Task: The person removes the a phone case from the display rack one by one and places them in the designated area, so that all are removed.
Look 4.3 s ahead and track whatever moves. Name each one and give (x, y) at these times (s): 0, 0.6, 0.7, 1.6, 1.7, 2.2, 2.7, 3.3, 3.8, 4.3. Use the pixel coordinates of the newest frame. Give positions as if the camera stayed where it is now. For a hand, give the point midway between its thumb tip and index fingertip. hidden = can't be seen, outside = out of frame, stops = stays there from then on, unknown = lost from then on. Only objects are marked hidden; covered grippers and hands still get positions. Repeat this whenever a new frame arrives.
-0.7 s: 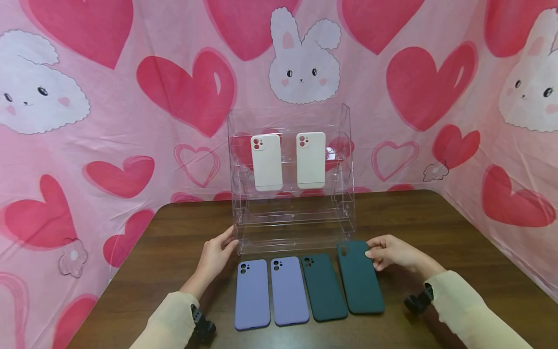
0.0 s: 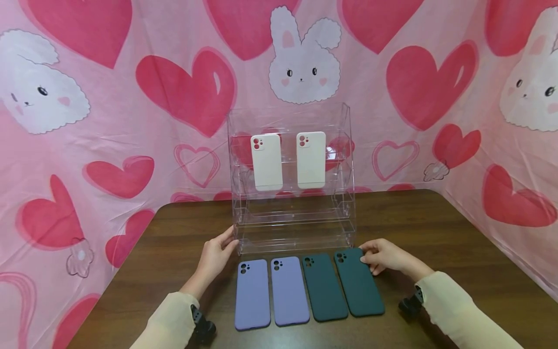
right hand: (361, 257) (362, 259) (362, 259) (360, 206) (358, 197) (346, 160) (332, 143) (324, 138) stops

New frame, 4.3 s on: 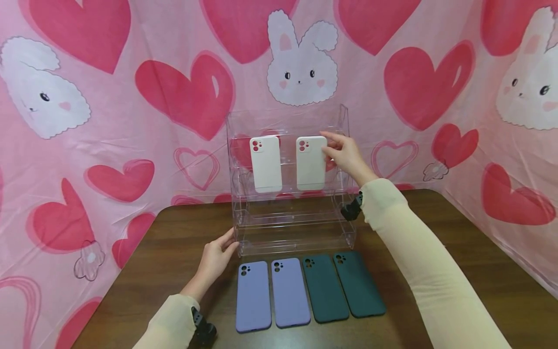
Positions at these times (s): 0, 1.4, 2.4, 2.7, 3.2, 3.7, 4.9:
white phone case: (311, 163) (316, 157) (327, 193) (336, 204) (354, 222) (381, 248) (393, 276)
right hand: (322, 139) (331, 134) (339, 169) (348, 179) (365, 196) (391, 222) (392, 249)

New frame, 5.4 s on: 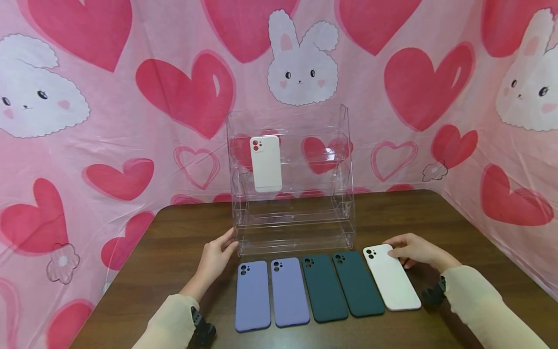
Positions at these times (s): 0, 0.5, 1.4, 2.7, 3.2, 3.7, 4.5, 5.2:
right hand: (387, 253) (387, 256) (390, 229) (313, 159) (299, 148) (288, 145) (274, 143) (274, 144)

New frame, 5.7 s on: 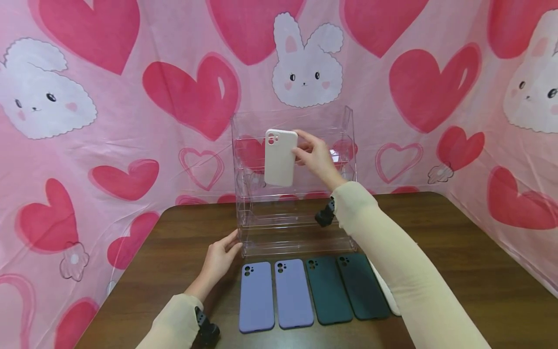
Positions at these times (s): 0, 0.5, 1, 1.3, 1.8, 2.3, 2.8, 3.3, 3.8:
white phone case: (280, 158) (294, 168) (315, 179) (329, 187) (354, 200) (381, 220) (411, 237) (432, 264) (434, 275)
right hand: (292, 139) (308, 148) (331, 160) (345, 166) (373, 179) (399, 199) (429, 217) (438, 240) (434, 250)

